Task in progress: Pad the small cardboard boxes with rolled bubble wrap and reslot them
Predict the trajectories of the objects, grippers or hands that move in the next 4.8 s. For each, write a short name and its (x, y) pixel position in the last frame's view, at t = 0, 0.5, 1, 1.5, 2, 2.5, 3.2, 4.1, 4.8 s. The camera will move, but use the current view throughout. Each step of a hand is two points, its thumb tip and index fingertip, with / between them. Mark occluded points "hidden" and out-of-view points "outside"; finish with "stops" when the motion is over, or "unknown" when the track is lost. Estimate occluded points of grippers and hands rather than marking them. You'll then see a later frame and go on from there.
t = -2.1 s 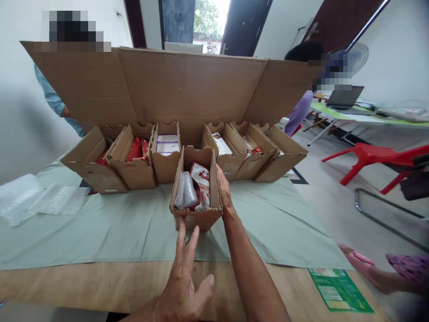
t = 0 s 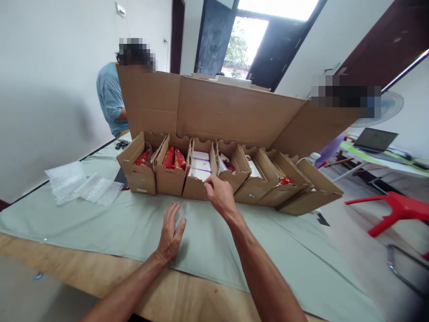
small cardboard box with white-and-purple packs: (200, 171) (242, 248) (248, 210) (253, 207) stops
bubble wrap sheet: (99, 190) (99, 190) (99, 190) (99, 190) (106, 200) (178, 239) (198, 282) (214, 259) (215, 278)
left hand: (182, 219)/(180, 206) (173, 225)/(178, 213) unknown
right hand: (208, 184)/(204, 186) (314, 295)/(320, 262) (262, 239)/(264, 229) (257, 234)/(261, 225) (257, 234)/(259, 226) (261, 246)/(260, 233) (212, 286)/(211, 263) (232, 281)/(226, 268) (242, 265)/(236, 273)

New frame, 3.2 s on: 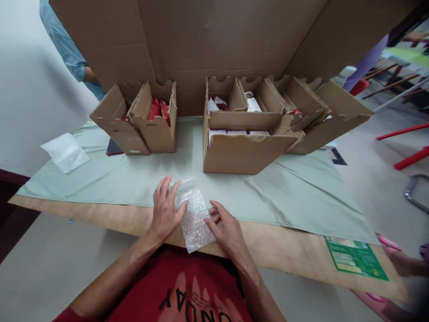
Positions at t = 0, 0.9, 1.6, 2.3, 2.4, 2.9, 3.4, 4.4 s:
bubble wrap sheet: (194, 215) (209, 197) (210, 211) (211, 207) (213, 208) (211, 209) (217, 207) (222, 211)
left hand: (185, 200)/(183, 184) (180, 203)/(180, 191) (168, 207)/(179, 196) (203, 211)/(207, 195) (199, 211)/(201, 193) (200, 197)/(199, 180) (187, 239)/(198, 214) (185, 197)/(184, 190)
right hand: (208, 217)/(207, 202) (225, 212)/(221, 204) (234, 199)/(229, 206) (214, 209)/(211, 195) (224, 212)/(224, 196) (228, 201)/(229, 188) (251, 247)/(241, 241) (257, 222)/(266, 214)

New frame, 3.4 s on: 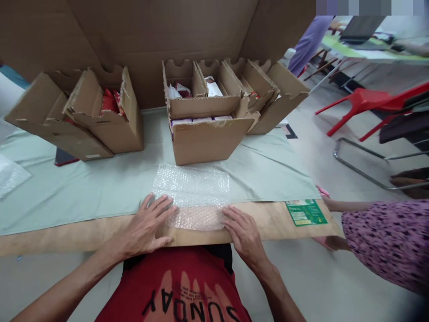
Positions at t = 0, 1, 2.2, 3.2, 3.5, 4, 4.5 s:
bubble wrap sheet: (194, 197) (199, 200) (199, 207) (204, 210) (255, 68) (211, 113) (214, 108)
left hand: (169, 235)/(177, 208) (161, 194)/(159, 187) (161, 198)/(158, 198) (163, 205)/(169, 210) (170, 111)/(172, 86) (184, 113)/(174, 119) (170, 107)/(170, 100)
right hand: (229, 226)/(220, 224) (232, 202)/(239, 193) (231, 207)/(234, 204) (237, 215)/(228, 211) (303, 110)/(299, 87) unknown

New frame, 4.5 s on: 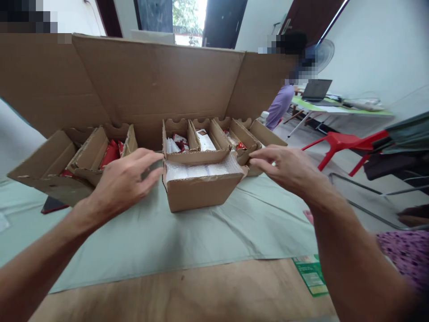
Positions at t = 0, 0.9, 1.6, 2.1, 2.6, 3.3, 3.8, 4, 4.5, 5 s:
small cardboard box with white-and-purple packs: (201, 182) (155, 220) (133, 210) (135, 198) (146, 178) (148, 153) (147, 146) stops
small cardboard box with red snack bags: (107, 152) (107, 152) (107, 152) (107, 152) (107, 152) (107, 152) (107, 152) (108, 164) (157, 229) (167, 210)
bubble wrap sheet: (201, 169) (155, 214) (133, 200) (137, 190) (148, 169) (150, 140) stops
left hand: (162, 169)/(163, 160) (131, 242)/(104, 206) (135, 264)/(92, 239) (152, 271)/(122, 245) (167, 239)/(148, 213) (166, 195)/(152, 173) (121, 229)/(115, 215) (95, 228)/(91, 216) (82, 248)/(90, 227) (131, 243)/(118, 221)
right hand: (250, 160)/(250, 161) (190, 231)/(203, 195) (162, 184)/(167, 161) (159, 180)/(161, 165) (175, 186)/(167, 182) (176, 187)/(172, 182) (117, 176)/(112, 157) (112, 174)/(106, 176) (213, 232)/(207, 216) (190, 238)/(195, 223)

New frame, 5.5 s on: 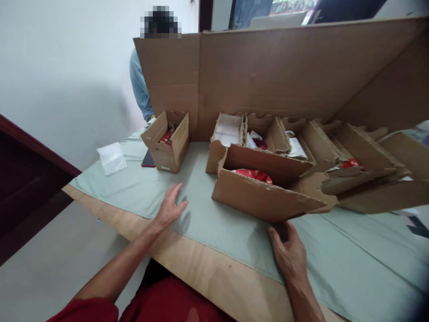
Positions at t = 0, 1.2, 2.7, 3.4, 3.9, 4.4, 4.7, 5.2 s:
bubble wrap sheet: (112, 158) (206, 220) (235, 255) (251, 241) (244, 240) (237, 244) (236, 246) (242, 262)
left hand: (183, 200)/(181, 184) (211, 246)/(214, 234) (203, 251)/(213, 248) (221, 220)/(227, 223) (218, 212)/(222, 214) (208, 217)/(207, 200) (208, 242)/(219, 232) (201, 262)/(216, 256)
right hand: (268, 227)/(272, 219) (260, 257)/(251, 244) (272, 293)/(262, 283) (296, 251)/(288, 255) (282, 249)/(280, 240) (291, 264)/(291, 254) (264, 313)/(262, 289) (293, 315)/(282, 310)

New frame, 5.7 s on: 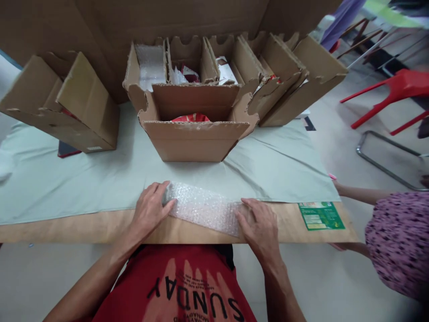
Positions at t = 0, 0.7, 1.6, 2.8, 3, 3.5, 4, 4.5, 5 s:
bubble wrap sheet: (204, 208) (203, 205) (195, 190) (189, 207) (187, 208) (201, 223) (259, 85) (224, 118) (219, 123)
left hand: (171, 197)/(170, 184) (187, 173)/(191, 165) (180, 201)/(184, 183) (180, 208)/(181, 197) (186, 209)/(185, 193) (197, 231)/(208, 211) (176, 203)/(184, 196) (180, 202)/(187, 197) (181, 201)/(189, 197)
right hand: (236, 209)/(239, 199) (211, 238)/(222, 208) (210, 216)/(207, 201) (196, 210)/(192, 204) (195, 218)/(195, 208) (205, 219)/(204, 218) (262, 92)/(270, 86) (229, 108)/(230, 108) (217, 115)/(216, 115)

